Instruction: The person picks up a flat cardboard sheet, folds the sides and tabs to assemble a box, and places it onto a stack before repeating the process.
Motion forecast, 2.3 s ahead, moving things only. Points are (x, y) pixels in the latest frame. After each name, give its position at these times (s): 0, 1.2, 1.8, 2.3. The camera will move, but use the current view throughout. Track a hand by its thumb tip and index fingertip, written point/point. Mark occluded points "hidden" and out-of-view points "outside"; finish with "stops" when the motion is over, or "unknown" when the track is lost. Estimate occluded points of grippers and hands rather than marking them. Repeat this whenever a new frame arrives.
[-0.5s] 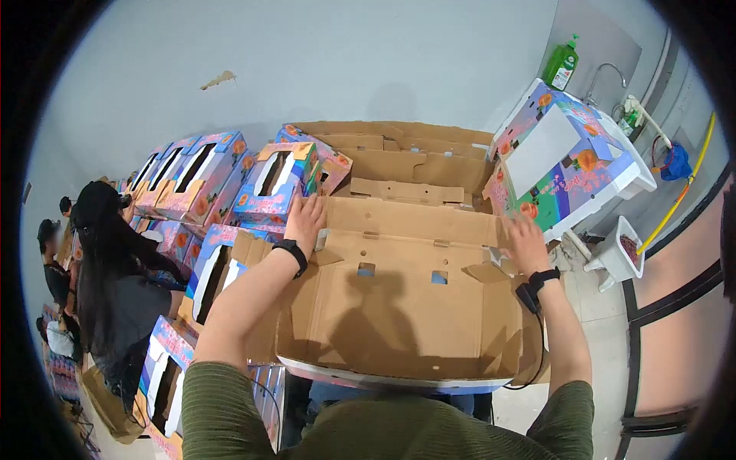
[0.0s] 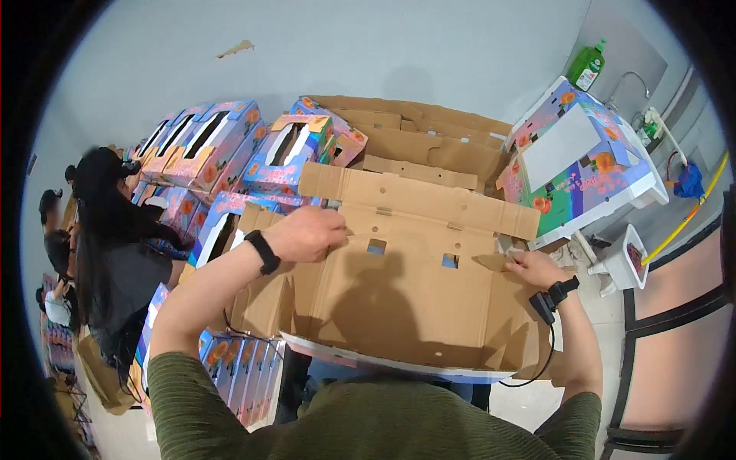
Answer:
left hand: (330, 242)/(338, 238) (286, 350)/(295, 338) (301, 372)/(321, 350) (306, 331)/(305, 323)
right hand: (508, 267)/(516, 266) (509, 380)/(511, 356) (489, 386)/(483, 358) (484, 378)/(498, 350)

